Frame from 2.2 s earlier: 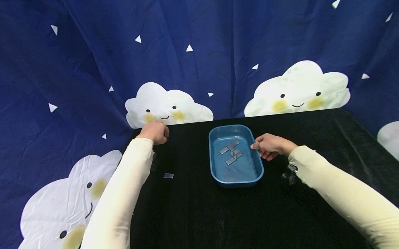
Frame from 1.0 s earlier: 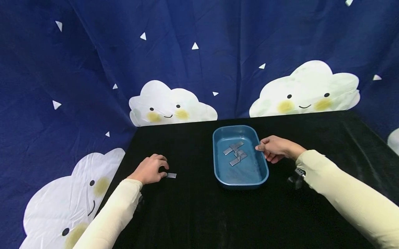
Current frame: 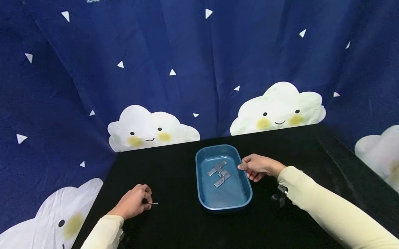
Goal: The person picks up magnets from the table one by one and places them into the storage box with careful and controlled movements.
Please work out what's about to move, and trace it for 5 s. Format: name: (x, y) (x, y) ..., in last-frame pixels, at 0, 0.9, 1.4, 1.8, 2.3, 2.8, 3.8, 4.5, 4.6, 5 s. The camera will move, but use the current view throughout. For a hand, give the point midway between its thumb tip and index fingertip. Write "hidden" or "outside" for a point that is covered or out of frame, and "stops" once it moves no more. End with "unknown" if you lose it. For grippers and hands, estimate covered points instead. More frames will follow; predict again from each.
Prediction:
small gray rectangular magnet: (154, 203) (159, 180) (168, 167) (169, 158) (165, 155) (177, 146) (211, 149) (222, 151) (223, 151) (229, 153)
left hand: (152, 207) (159, 184) (168, 170) (166, 158) (161, 153) (174, 139) (211, 144) (222, 147) (223, 147) (228, 148)

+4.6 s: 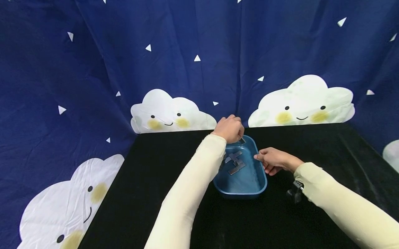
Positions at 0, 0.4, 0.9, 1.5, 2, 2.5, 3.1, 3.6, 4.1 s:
small gray rectangular magnet: (243, 140) (248, 143) (240, 153) (240, 153) (240, 153) (240, 153) hidden hidden hidden
blue plastic storage box: (240, 167) (240, 167) (240, 167) (240, 167) (240, 167) (240, 167) (240, 167) (238, 165) (236, 159)
left hand: (241, 137) (247, 139) (252, 141) (226, 134) (208, 135) (196, 140) (202, 164) stops

